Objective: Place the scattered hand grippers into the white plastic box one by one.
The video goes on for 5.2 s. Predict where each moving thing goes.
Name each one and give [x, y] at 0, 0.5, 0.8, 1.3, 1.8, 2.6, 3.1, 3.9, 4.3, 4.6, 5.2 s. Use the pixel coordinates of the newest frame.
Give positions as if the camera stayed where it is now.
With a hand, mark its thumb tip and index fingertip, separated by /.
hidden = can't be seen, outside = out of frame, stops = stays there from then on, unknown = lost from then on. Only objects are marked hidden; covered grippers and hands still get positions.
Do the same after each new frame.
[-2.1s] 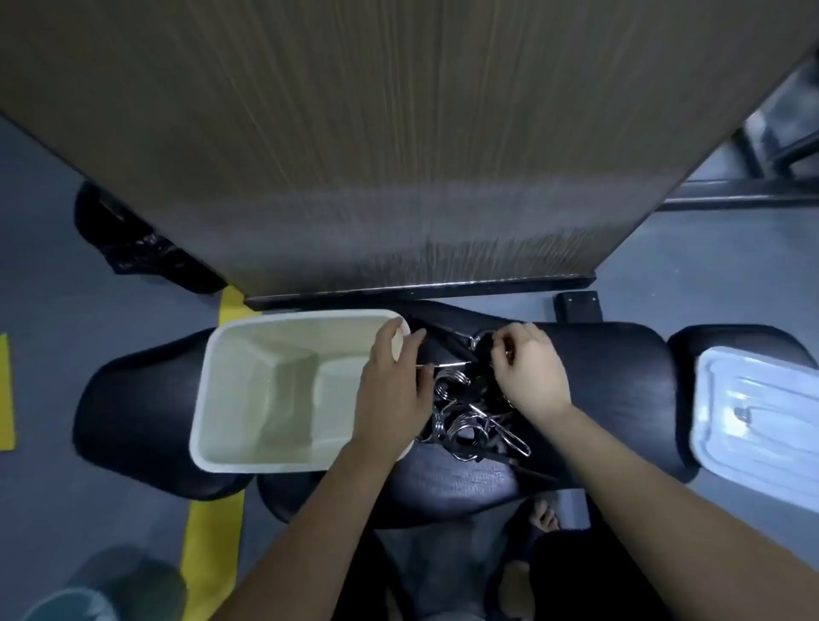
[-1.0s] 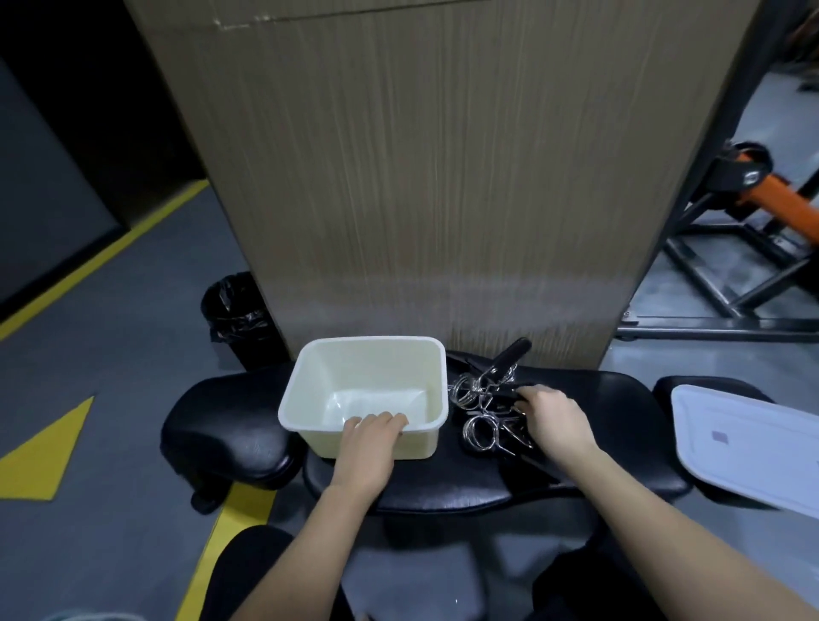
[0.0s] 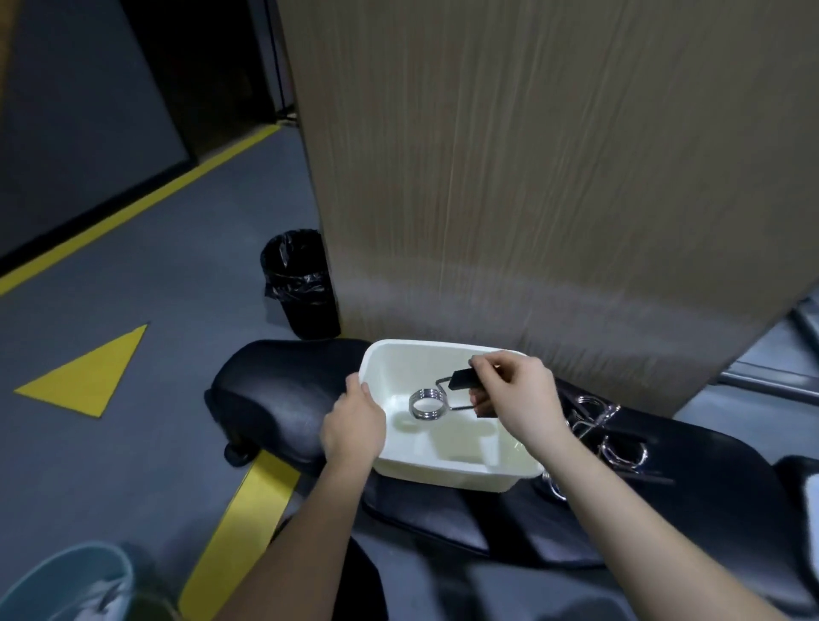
metal spring hand gripper: [450, 397] [429, 433] [421, 436] [426, 433] stops
metal spring hand gripper: [585, 492] [585, 492] [585, 492] [585, 492] [585, 492] [593, 472] [582, 395] [425, 413] [431, 417] stops
left hand: [361, 385]/[360, 388] [362, 386]/[359, 380] [364, 385]/[361, 380] [365, 384]/[361, 379] [385, 383]/[367, 370] [502, 452]/[455, 472] [389, 382]/[389, 372] [362, 392]/[361, 382] [366, 387]/[362, 378] [411, 397]/[407, 389] [496, 440]/[478, 457]
right hand: [479, 360]/[468, 378] [446, 393]/[457, 411] [448, 407]/[446, 414] [463, 409]/[465, 399] [610, 425]/[598, 413] [624, 514]/[624, 508] [604, 447]/[598, 439] [443, 431]/[436, 439] [473, 382]/[464, 370] [620, 423]/[615, 409] [610, 484]/[610, 486]

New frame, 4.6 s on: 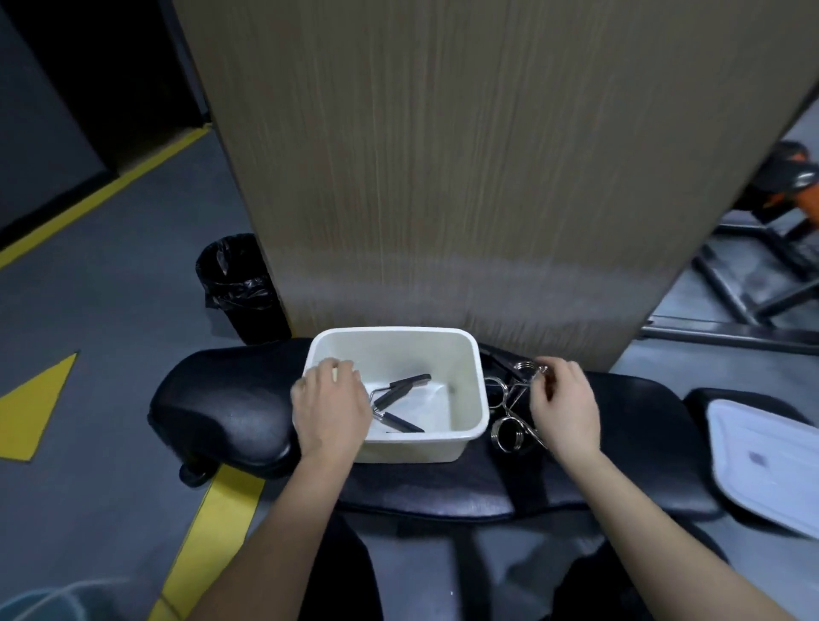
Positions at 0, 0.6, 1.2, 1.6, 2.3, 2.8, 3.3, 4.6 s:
metal spring hand gripper: [512, 403] [520, 405] [549, 340] [431, 348] [378, 392] [378, 398] [373, 401] [392, 396]
left hand: [350, 383]/[346, 376] [435, 410]/[422, 430] [439, 411]/[428, 428] [324, 375]/[306, 363] [326, 383]/[306, 358] [327, 387]/[307, 356] [332, 390]/[308, 355] [499, 429]/[460, 437]
right hand: [542, 377]/[537, 366] [544, 435]/[544, 437] [571, 373]/[558, 382] [471, 376]/[466, 377] [404, 415]/[401, 421] [414, 410]/[416, 411] [406, 408]/[416, 420] [518, 436]/[534, 435]

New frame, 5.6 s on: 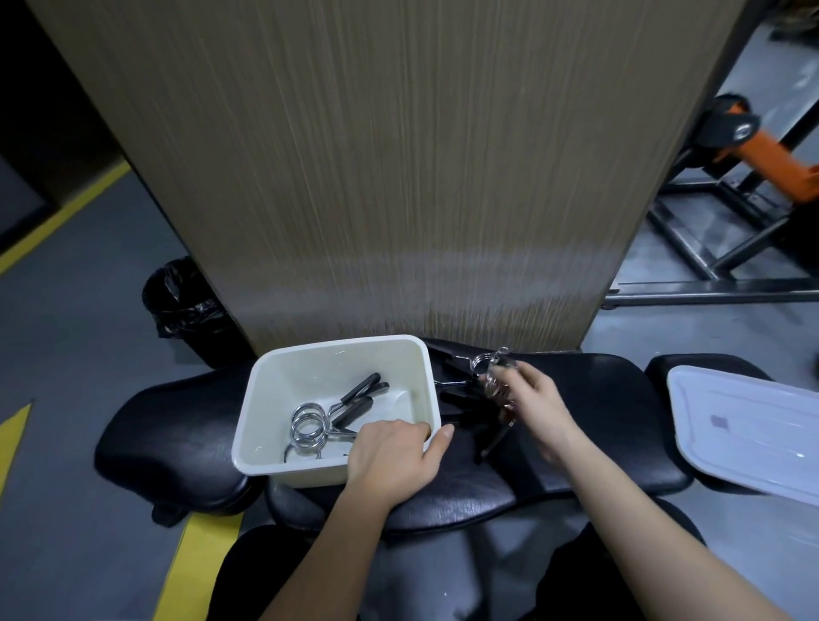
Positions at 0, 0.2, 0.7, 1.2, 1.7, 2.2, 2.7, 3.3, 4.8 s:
metal spring hand gripper: [496, 384] [516, 365] [442, 382] [378, 375] [364, 402] [380, 405] stops
metal spring hand gripper: hidden hidden hidden hidden [491, 395] [491, 395] [491, 395] [496, 396] [410, 371]
left hand: [450, 428]/[412, 451] [445, 424]/[412, 448] [379, 378]/[376, 325] [326, 419]/[323, 424] [338, 410]/[328, 415] [368, 431]/[353, 430] [371, 424]/[355, 430] [395, 425]/[367, 453] [370, 420]/[373, 399]
right hand: [494, 369]/[487, 374] [527, 359]/[506, 354] [501, 404]/[446, 399] [397, 361]/[394, 298] [420, 382]/[419, 392] [428, 376]/[423, 389] [430, 376]/[425, 387] [476, 389]/[471, 396] [425, 402]/[434, 341]

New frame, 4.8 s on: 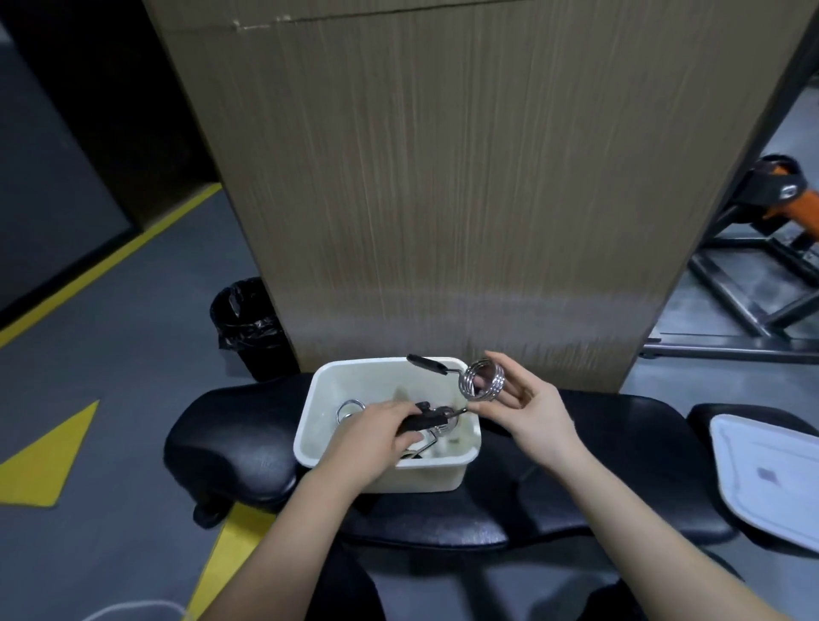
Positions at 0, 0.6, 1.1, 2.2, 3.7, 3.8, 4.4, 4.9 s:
white plastic box: [389, 421] [389, 421] [388, 420] [389, 419] [391, 416] [391, 418] [403, 441] [403, 445]
metal spring hand gripper: [458, 387] [385, 399] [410, 419] [418, 448] [436, 463] stops
metal spring hand gripper: [543, 432] [543, 432] [543, 432] [543, 432] [539, 433] [539, 433] [564, 439] [557, 367]
left hand: [420, 427]/[423, 409] [345, 427]/[337, 425] [367, 435]/[369, 431] [379, 468]/[372, 468] [479, 466]/[437, 469] [477, 466]/[437, 469] [493, 491]/[454, 486] [367, 402]/[367, 403]
right hand: [473, 413]/[483, 361] [456, 391]/[461, 371] [474, 393]/[470, 380] [474, 394]/[467, 379] [521, 463]/[528, 498] [519, 465]/[528, 501] [614, 465]/[603, 478] [609, 421]/[594, 424]

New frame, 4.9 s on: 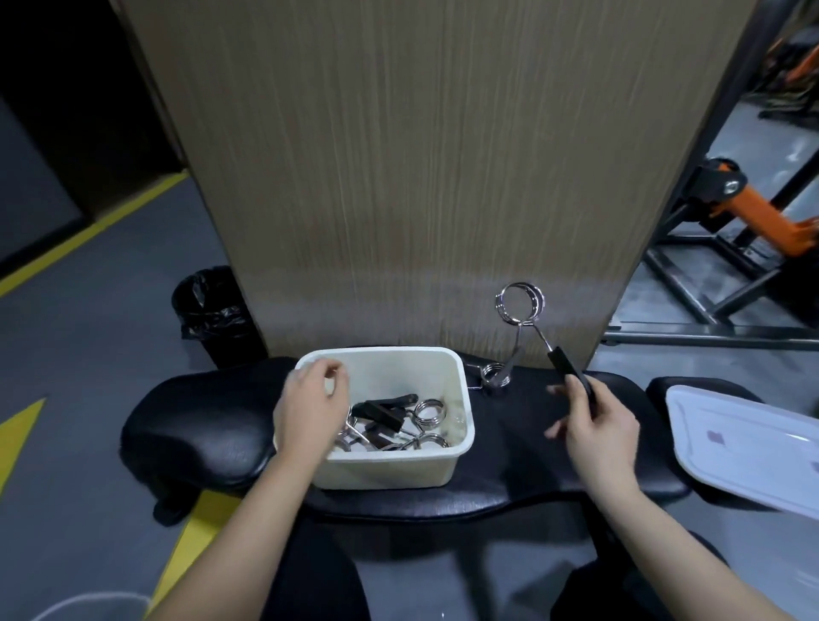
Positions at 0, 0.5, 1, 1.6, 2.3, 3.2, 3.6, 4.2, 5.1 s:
metal spring hand gripper: [527, 333] [357, 394] [360, 412] [364, 413] [362, 417] [362, 417] [362, 417] [362, 417] hidden
metal spring hand gripper: [482, 375] [482, 375] [482, 375] [482, 375] [485, 372] [508, 396] [520, 403] [522, 395] [365, 412]
left hand: [341, 372]/[341, 374] [296, 393]/[290, 397] [303, 385]/[294, 397] [304, 388]/[293, 397] stops
right hand: [576, 379]/[562, 384] [402, 381]/[398, 369] [396, 406]/[388, 393] [388, 405]/[399, 379] [459, 402]/[457, 371] [509, 421]/[515, 427] [562, 435]/[567, 434] [547, 414]/[547, 416] [392, 391]/[394, 390]

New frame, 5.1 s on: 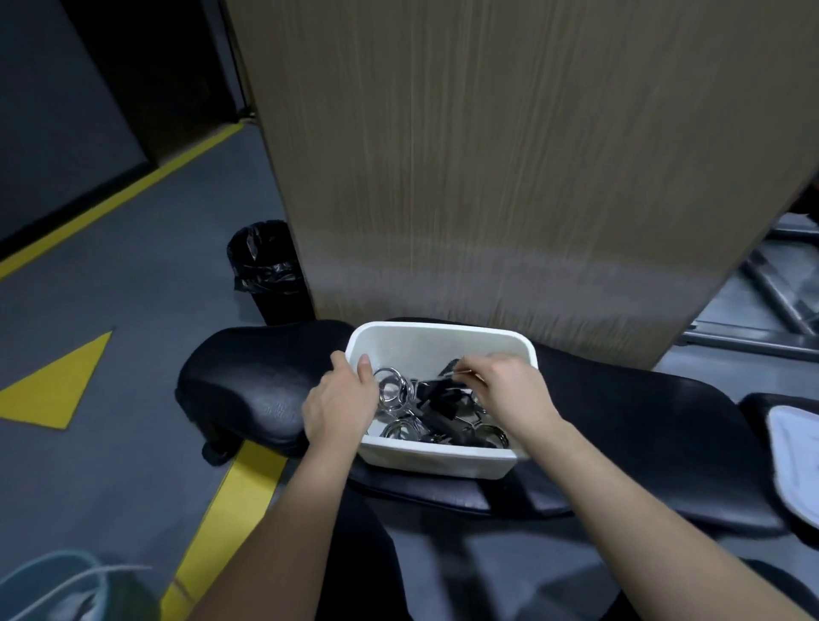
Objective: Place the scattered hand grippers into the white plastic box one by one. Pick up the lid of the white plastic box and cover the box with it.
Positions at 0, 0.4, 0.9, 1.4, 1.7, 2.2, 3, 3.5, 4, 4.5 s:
white plastic box: [439, 397] [443, 399] [444, 403] [450, 405] [450, 395] [474, 395] [477, 410] [495, 435] stops
pale blue plastic lid: [796, 466] [796, 466] [796, 466] [796, 466] [796, 466] outside [727, 475] [709, 250] [517, 283] [464, 358]
left hand: [361, 356]/[343, 368] [361, 355]/[345, 369] [378, 387]/[360, 377] [570, 441]/[516, 416] [542, 438]/[517, 438] [564, 450]/[543, 440] [586, 467]/[555, 423] [589, 402]/[548, 340] [421, 339]/[419, 298] [388, 357]/[374, 372]
right hand: [456, 374]/[458, 373] [456, 377]/[451, 360] [524, 395]/[517, 367] [669, 458]/[676, 434] [706, 465]/[709, 438] [729, 494]/[741, 473] [702, 559]/[717, 499] outside [648, 355]/[645, 331] [556, 402]/[580, 405]

